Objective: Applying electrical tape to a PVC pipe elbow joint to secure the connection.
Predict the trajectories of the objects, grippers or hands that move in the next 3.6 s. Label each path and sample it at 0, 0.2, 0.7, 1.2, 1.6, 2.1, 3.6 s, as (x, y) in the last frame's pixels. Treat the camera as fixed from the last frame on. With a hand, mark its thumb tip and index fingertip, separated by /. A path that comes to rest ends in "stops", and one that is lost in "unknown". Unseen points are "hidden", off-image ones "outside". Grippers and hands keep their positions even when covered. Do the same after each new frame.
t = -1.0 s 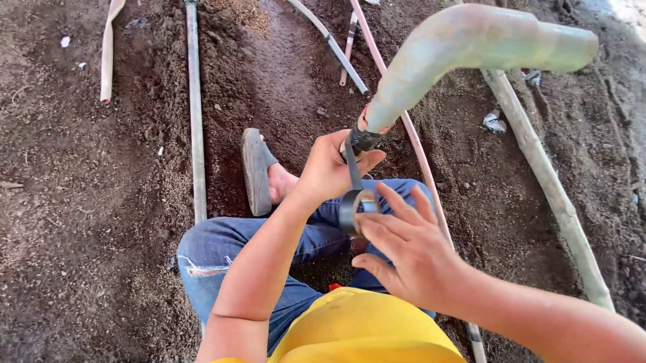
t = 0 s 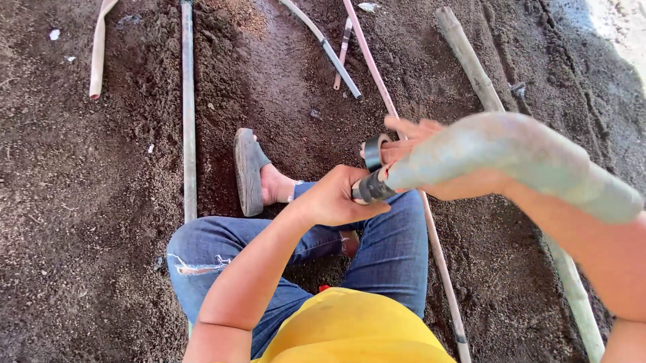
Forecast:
PVC pipe with elbow joint: (380, 185) (403, 218) (437, 241) (377, 175) (291, 176) (291, 173) (311, 181)
roll of black electrical tape: (376, 152) (394, 182) (422, 208) (384, 141) (287, 143) (285, 144) (322, 206)
left hand: (383, 205)/(363, 207) (406, 233)/(378, 230) (427, 235)/(419, 227) (363, 174)/(354, 171) (286, 187)/(274, 179) (294, 185)/(274, 171) (308, 215)/(296, 205)
right hand: (407, 180)/(377, 183) (419, 202)/(390, 181) (459, 281)/(419, 218) (398, 206)/(364, 150) (287, 153)/(272, 141) (288, 152)/(281, 146) (320, 218)/(325, 213)

